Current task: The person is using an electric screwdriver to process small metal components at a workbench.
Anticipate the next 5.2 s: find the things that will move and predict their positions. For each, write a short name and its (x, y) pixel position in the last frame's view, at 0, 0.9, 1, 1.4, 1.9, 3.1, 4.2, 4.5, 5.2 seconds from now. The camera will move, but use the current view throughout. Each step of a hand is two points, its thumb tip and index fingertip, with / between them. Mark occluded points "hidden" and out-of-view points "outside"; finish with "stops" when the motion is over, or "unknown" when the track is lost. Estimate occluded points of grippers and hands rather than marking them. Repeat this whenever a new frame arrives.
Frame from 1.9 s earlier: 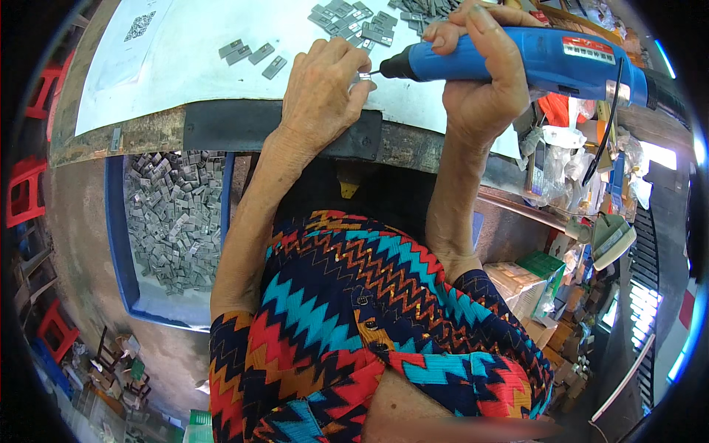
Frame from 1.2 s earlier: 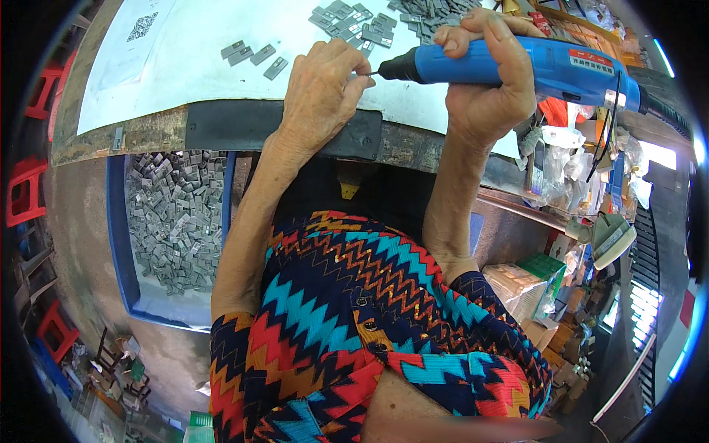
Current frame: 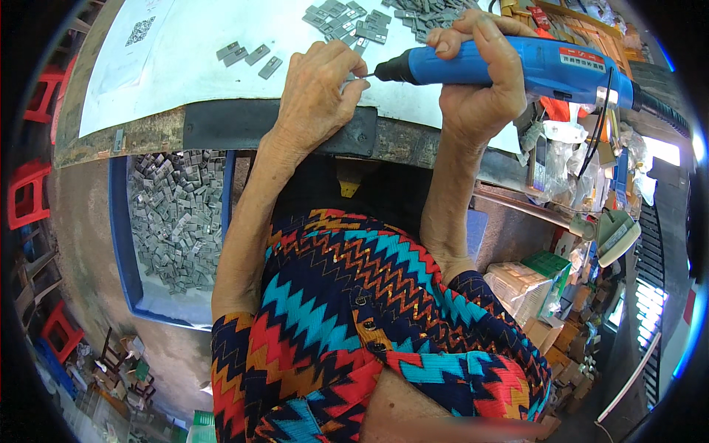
blue electric screwdriver: (527, 66) (526, 59) (520, 55) (525, 62) (528, 65) (528, 68) (495, 37) (493, 37) (482, 35)
right hand: (487, 30)/(502, 16) (480, 21)/(493, 6) (479, 18)/(493, 5) (485, 26)/(499, 10) (489, 27)/(501, 12) (487, 34)/(505, 12) (442, 9)/outside (440, 8)/outside (435, 7)/outside

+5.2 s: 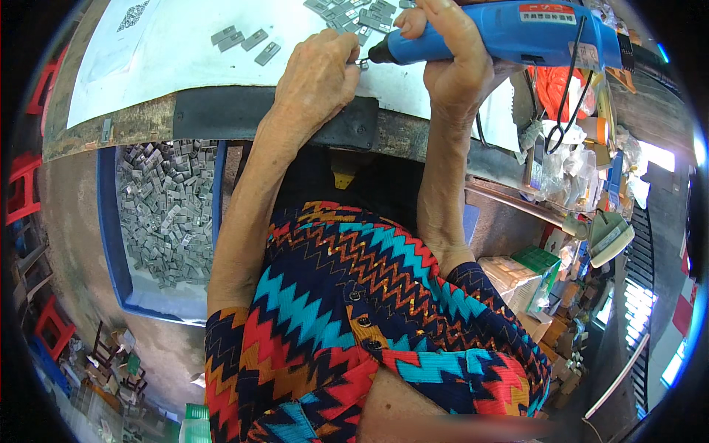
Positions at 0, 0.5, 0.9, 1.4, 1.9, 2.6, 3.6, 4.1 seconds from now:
blue electric screwdriver: (498, 32) (476, 9) (467, 10) (521, 53) (552, 106) (578, 127) (573, 131) (573, 138)
small grey metal plate: (361, 64) (361, 64) (362, 66) (363, 63) (297, 50) (208, 47) stops
left hand: (354, 66)/(349, 56) (352, 70)/(349, 57) (351, 65)/(358, 43) (359, 65)/(354, 55) (305, 50)/(302, 44) (360, 55)/(368, 48) (427, 83)/(432, 69) (440, 75)/(437, 65)
right hand: outside outside outside (444, 32)/outside (537, 99)/(549, 61) (559, 91)/(571, 91) (563, 101)/(566, 96) (569, 116)/(575, 109)

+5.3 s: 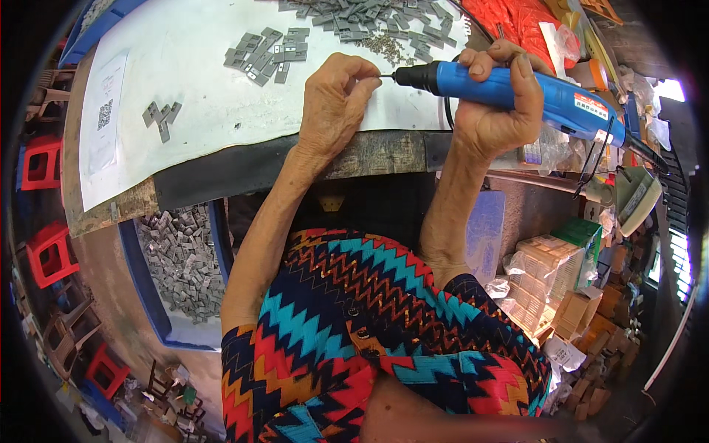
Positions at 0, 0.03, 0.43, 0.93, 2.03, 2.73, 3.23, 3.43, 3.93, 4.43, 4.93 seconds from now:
blue electric screwdriver: (537, 94) (538, 95) (542, 93) (538, 84) (528, 94) (438, 24) (339, 3) (322, 3) (306, 12) (302, 14) (301, 6)
small grey metal plate: (281, 73) (281, 73) (281, 73) (281, 73) (279, 93) (283, 100) stops
left hand: (375, 82)/(374, 77) (375, 83)/(374, 78) (373, 87)/(373, 82) (345, 93)/(350, 79) (276, 100)/(272, 88) (275, 102)/(273, 93) (277, 103)/(275, 95) (278, 102)/(275, 96) (279, 102)/(276, 95) (280, 102)/(274, 95) (276, 106)/(276, 80)
right hand: (523, 68)/(530, 55) (523, 68)/(530, 55) (513, 71)/(504, 41) (511, 61)/(516, 33) (506, 73)/(505, 49) (371, 9)/outside (273, 11)/outside (260, 16)/outside (248, 24)/outside (244, 31)/(259, 3) (239, 49)/(247, 22)

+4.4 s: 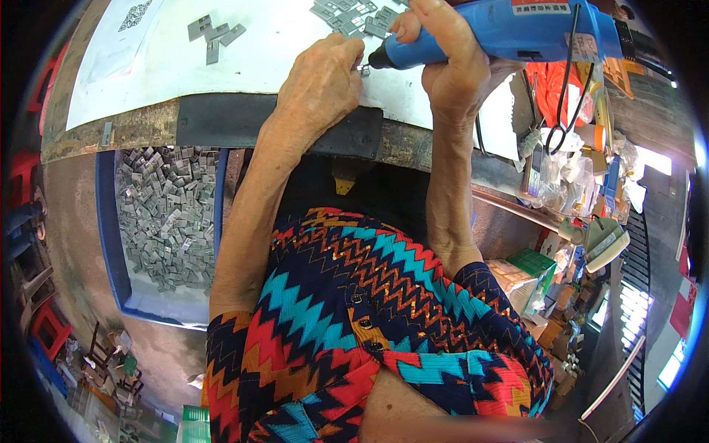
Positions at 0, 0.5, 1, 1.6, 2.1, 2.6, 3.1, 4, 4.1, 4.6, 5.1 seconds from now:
blue electric screwdriver: (496, 30) (474, 13) (513, 46) (568, 126) (569, 138) (558, 117) (564, 126) stops
small grey metal plate: (363, 71) (360, 74) (360, 75) (355, 72) (349, 70) (333, 67) (268, 52) stops
left hand: (352, 71)/(350, 62) (344, 73)/(355, 49) (357, 74)/(356, 59) (356, 74)/(345, 63) (351, 76)/(349, 69) (335, 75)/(347, 59) (274, 49)/(286, 32) (398, 84)/(395, 77) (399, 84)/(396, 76) (401, 88)/(400, 82) (400, 91)/(398, 87)
right hand: (437, 1)/outside (384, 5)/outside (418, 32)/(451, 8) (534, 97)/(551, 78) (551, 106)/(556, 97) (534, 86)/(543, 77) (550, 99)/(553, 82) (558, 111)/(565, 96) (558, 109)/(564, 94) (552, 107)/(557, 86) (547, 106)/(551, 85)

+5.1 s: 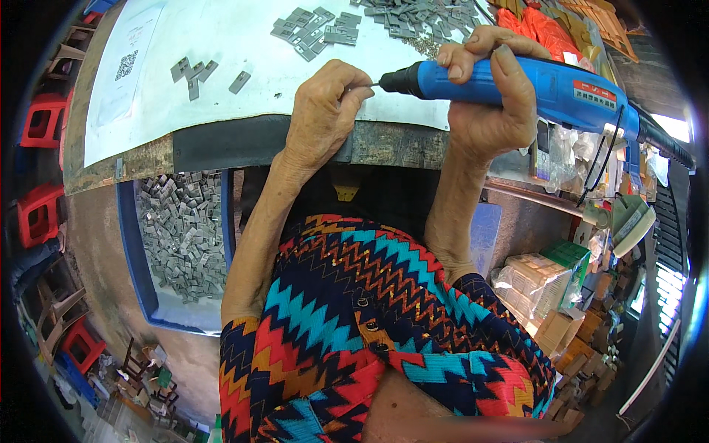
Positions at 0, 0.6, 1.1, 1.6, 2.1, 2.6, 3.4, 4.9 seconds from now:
blue electric screwdriver: (538, 89) (544, 94) (551, 102) (544, 99) (543, 98) (542, 100) (512, 47) (470, 4)
small grey metal plate: (305, 51) (305, 51) (306, 53) (311, 63) (310, 69) (321, 67) (326, 75) (321, 79)
left hand: (367, 90)/(365, 87) (370, 96)/(369, 86) (301, 60)/(303, 43) (305, 72)/(307, 56) (304, 71)/(303, 55) (324, 70)/(319, 57) (320, 80)/(316, 67) (329, 79)/(321, 74)
right hand: (508, 67)/(505, 41) (509, 70)/(510, 45) (521, 77)/(524, 56) (511, 75)/(518, 52) (508, 76)/(515, 53) (504, 71)/(517, 55) (469, 25)/(458, 4) outside

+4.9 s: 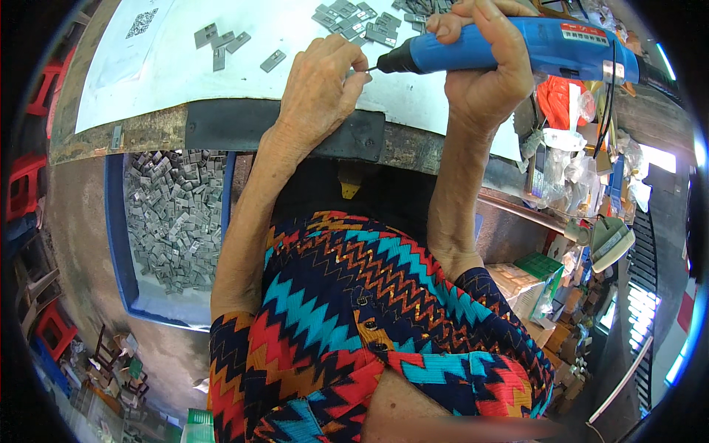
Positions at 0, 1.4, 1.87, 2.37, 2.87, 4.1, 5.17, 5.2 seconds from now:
blue electric screwdriver: (532, 47) (525, 46) (506, 29) (496, 27) (501, 27) (466, 20) (582, 141) (581, 140)
small grey metal plate: (357, 74) (358, 74) (361, 74) (361, 76) (367, 74) (362, 77) (339, 72) (333, 70)
left hand: (363, 76)/(356, 70) (353, 77)/(351, 61) (355, 77)/(351, 67) (353, 76)/(350, 68) (355, 75)/(352, 67) (352, 78)/(355, 57) (334, 72)/(323, 65) (330, 71)/(318, 65)
right hand: (490, 13)/outside (481, 13)/(489, 7) outside outside outside (385, 3)/outside (561, 111)/(562, 95) (564, 112)/(564, 97)

